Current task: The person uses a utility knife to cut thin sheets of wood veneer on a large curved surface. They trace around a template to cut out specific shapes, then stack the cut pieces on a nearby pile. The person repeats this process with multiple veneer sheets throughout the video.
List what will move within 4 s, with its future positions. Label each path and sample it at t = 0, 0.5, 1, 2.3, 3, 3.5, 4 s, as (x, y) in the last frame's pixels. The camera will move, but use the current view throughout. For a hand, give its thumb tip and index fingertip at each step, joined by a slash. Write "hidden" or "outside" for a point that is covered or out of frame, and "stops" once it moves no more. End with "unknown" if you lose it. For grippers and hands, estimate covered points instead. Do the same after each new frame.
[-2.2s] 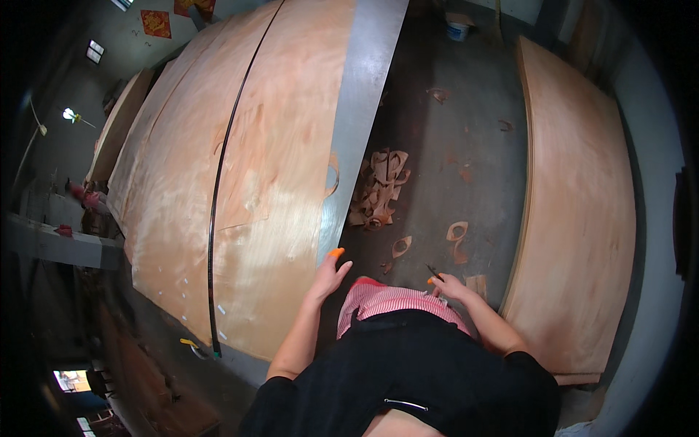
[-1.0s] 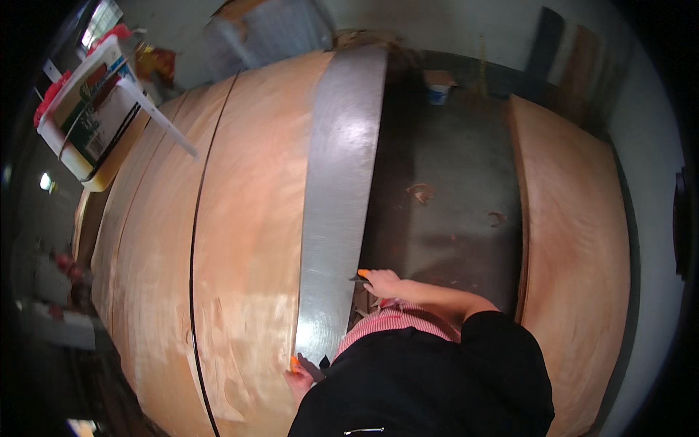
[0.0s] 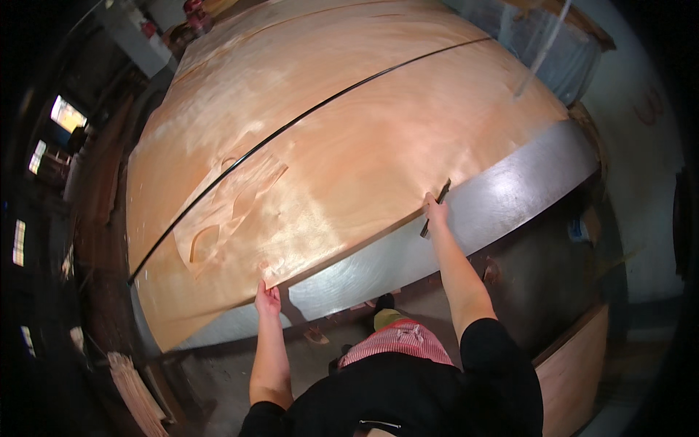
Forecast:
black utility knife: (438, 202) (474, 233) (457, 223) (332, 166) (327, 149) (295, 112) (326, 140)
large veneer sheet: (322, 158) (304, 164) (274, 162) (236, 169) (252, 145) stops
long black rod: (293, 122) (293, 122) (293, 122) (293, 122) (293, 122) (263, 124) (223, 86)
small veneer sheet with leaf-shaped cutouts: (227, 205) (227, 205) (227, 205) (247, 213) (271, 198) (283, 213) (273, 201)
left hand: (259, 279)/(264, 278) (297, 299)/(303, 302) (280, 281)/(286, 286) (190, 258)/(178, 259) (215, 231)/(200, 218) (208, 227)/(203, 225) (208, 208)/(203, 208)
right hand: (429, 192)/(433, 199) (464, 225)/(467, 229) (446, 223)/(445, 222) (340, 165)/(331, 147) (328, 152)/(325, 139) (287, 109)/(285, 114) (315, 146)/(322, 148)

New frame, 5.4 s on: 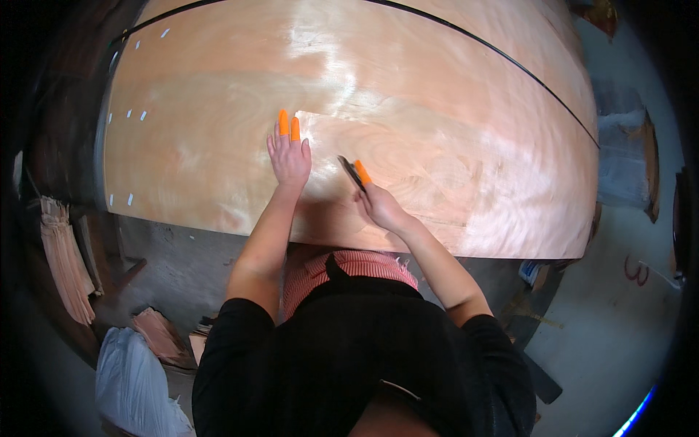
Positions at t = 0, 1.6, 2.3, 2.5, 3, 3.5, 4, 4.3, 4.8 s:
black utility knife: (353, 175) (363, 132) (387, 188) (388, 193) (424, 152) (422, 220) (396, 286) (416, 294) (654, 306)
small veneer sheet with leaf-shaped cutouts: (377, 180) (383, 192) (379, 189) (378, 194) (368, 197) (378, 200) (382, 237) (371, 241) (361, 227)
left hand: (307, 141)/(300, 120) (329, 156)/(314, 127) (340, 159)/(345, 138) (341, 158)/(346, 138) (336, 161)/(343, 140) (326, 146)/(310, 117) (318, 263)/(326, 243) (329, 281)/(331, 259) (310, 275)/(307, 254)
right hand: (363, 195)/(362, 195) (386, 131)/(382, 128) (391, 215)/(393, 208) (389, 219)/(393, 210) (426, 158)/(432, 157) (431, 230)/(432, 217) (397, 295)/(404, 291) (411, 296)/(419, 289) (653, 297)/(652, 289)

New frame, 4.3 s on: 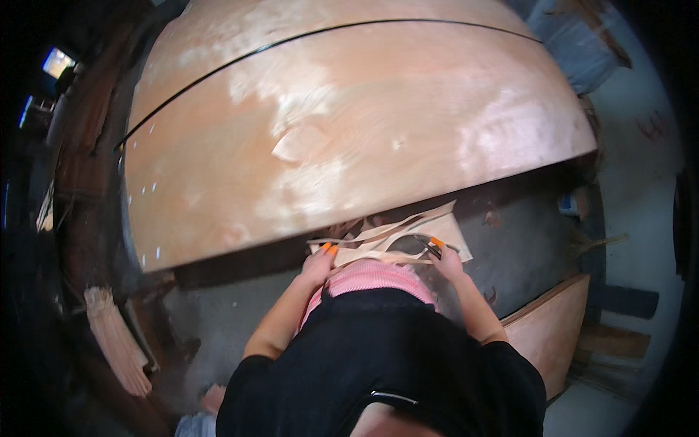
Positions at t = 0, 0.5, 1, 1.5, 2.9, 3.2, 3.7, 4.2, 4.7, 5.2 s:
black utility knife: (435, 250) hidden (609, 39) (542, 104) (467, 159) (443, 154) (372, 140) (362, 138) (358, 139) (356, 140)
small veneer sheet with leaf-shaped cutouts: (391, 240) (375, 231) (375, 231) (375, 231) hidden hidden hidden hidden hidden hidden
leaf-shaped veneer patch: (301, 144) (301, 144) hidden hidden (396, 95) (349, 119) (305, 145) stops
white tape strip: hidden hidden hidden (546, 93) (464, 184) (438, 167) (358, 141) (345, 137) (340, 141) (341, 144)
left hand: (340, 269)/(335, 249) (319, 269)/(310, 251) (304, 272)/(295, 258) (301, 244)/(297, 236) (391, 118)/(388, 96) (352, 148)/(347, 122) (310, 177)/(301, 153) (330, 175)/(321, 149) (328, 178)/(321, 152) unknown
right hand: (430, 254)/(435, 245) (621, 46)/(618, 46) unknown

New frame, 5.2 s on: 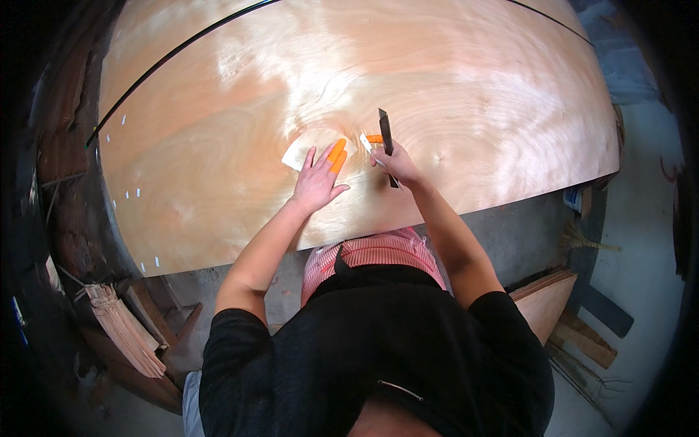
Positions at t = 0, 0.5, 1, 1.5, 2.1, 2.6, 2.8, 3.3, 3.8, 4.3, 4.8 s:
black utility knife: (387, 144) (385, 144) (384, 144) (371, 143) (399, 150) (329, 126) (330, 124) (358, 149) (365, 148) (288, 147) (391, 182)
white tape strip: (367, 145) (366, 145) (366, 146) (359, 149) (333, 143) (312, 138) (322, 151) (341, 168) (355, 164) (319, 169) (283, 175)
right hand: (374, 151)/(371, 146) (372, 150)/(370, 143) (371, 152)/(372, 145) (367, 157)/(367, 143) (409, 157)/(415, 154) (325, 138)/(326, 144) (325, 141)/(328, 146) (356, 163)/(355, 171) (367, 161)/(367, 160) (295, 158)/(301, 151) (386, 192)/(388, 196)

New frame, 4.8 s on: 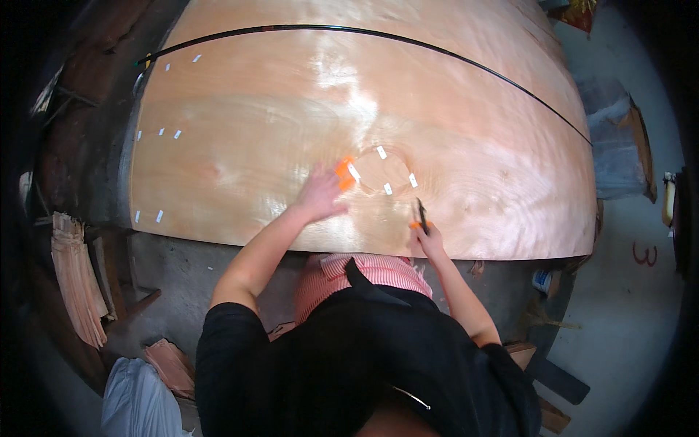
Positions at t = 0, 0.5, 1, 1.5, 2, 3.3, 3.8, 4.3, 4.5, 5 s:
black utility knife: (423, 217) (389, 222) (332, 255) (207, 234) (133, 177) (124, 53) (141, 196) (134, 195) (115, 166) (106, 166)
large veneer sheet: (377, 131) (377, 131) (377, 131) (377, 131) (377, 131) (165, 32) (183, 66) (176, 88) (151, 84) (132, 93)
long black rod: (388, 36) (388, 36) (388, 36) (388, 36) (388, 36) (203, 30) (122, 124) (118, 115) (110, 125) (91, 180)
left hand: (346, 208)/(349, 178) (305, 194)/(284, 161) (247, 285)/(234, 263) (159, 285)/(151, 273) (113, 257)/(110, 248) (98, 136)/(104, 134) (101, 147)/(107, 145) (108, 129)/(113, 127) (100, 139)/(109, 136) (91, 151)/(103, 147)
right hand: (416, 225)/(416, 230) (385, 233)/(382, 229) (330, 263)/(327, 262) (218, 240)/(211, 231) (141, 177)/(133, 165) (130, 51)/(137, 36) (143, 185)/(151, 179) (134, 183)/(142, 178) (113, 154)/(123, 150) (105, 152)/(104, 158)

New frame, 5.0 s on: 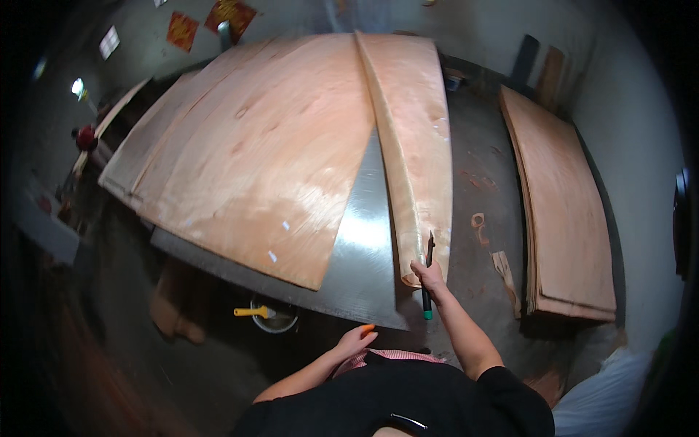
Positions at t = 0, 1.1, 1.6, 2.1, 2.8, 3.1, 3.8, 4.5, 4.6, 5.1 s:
black utility knife: (429, 252) (589, 305) (594, 303) (595, 300) (599, 296) (597, 296) (602, 301) (592, 306) (592, 307) (580, 312)
large veneer sheet: (413, 164) (551, 200) (535, 205) (539, 206) (530, 192) (528, 188) (508, 217) (500, 230) (501, 231) (501, 263)
long black rod: (426, 300) (578, 334) (586, 331) (588, 331) (593, 331) (592, 330) (600, 333) (591, 337) (591, 337) (577, 339)
left hand: (375, 335)/(372, 326) (491, 299)/(480, 303) (465, 298)/(464, 312) (449, 295)/(453, 294) (455, 290)/(459, 297) (460, 288)/(463, 295) (457, 305)/(459, 309) (450, 306)/(451, 308) (450, 305)/(451, 308) (457, 314)/(461, 319)
right hand: (413, 262)/(416, 267) (579, 306)/(579, 303) (583, 305)/(586, 306) (586, 304)/(587, 307) (591, 301)/(592, 300) (590, 300)/(592, 299) (598, 306)/(605, 302) (590, 314)/(597, 310) (590, 313)/(597, 310) (577, 316)/(585, 313)

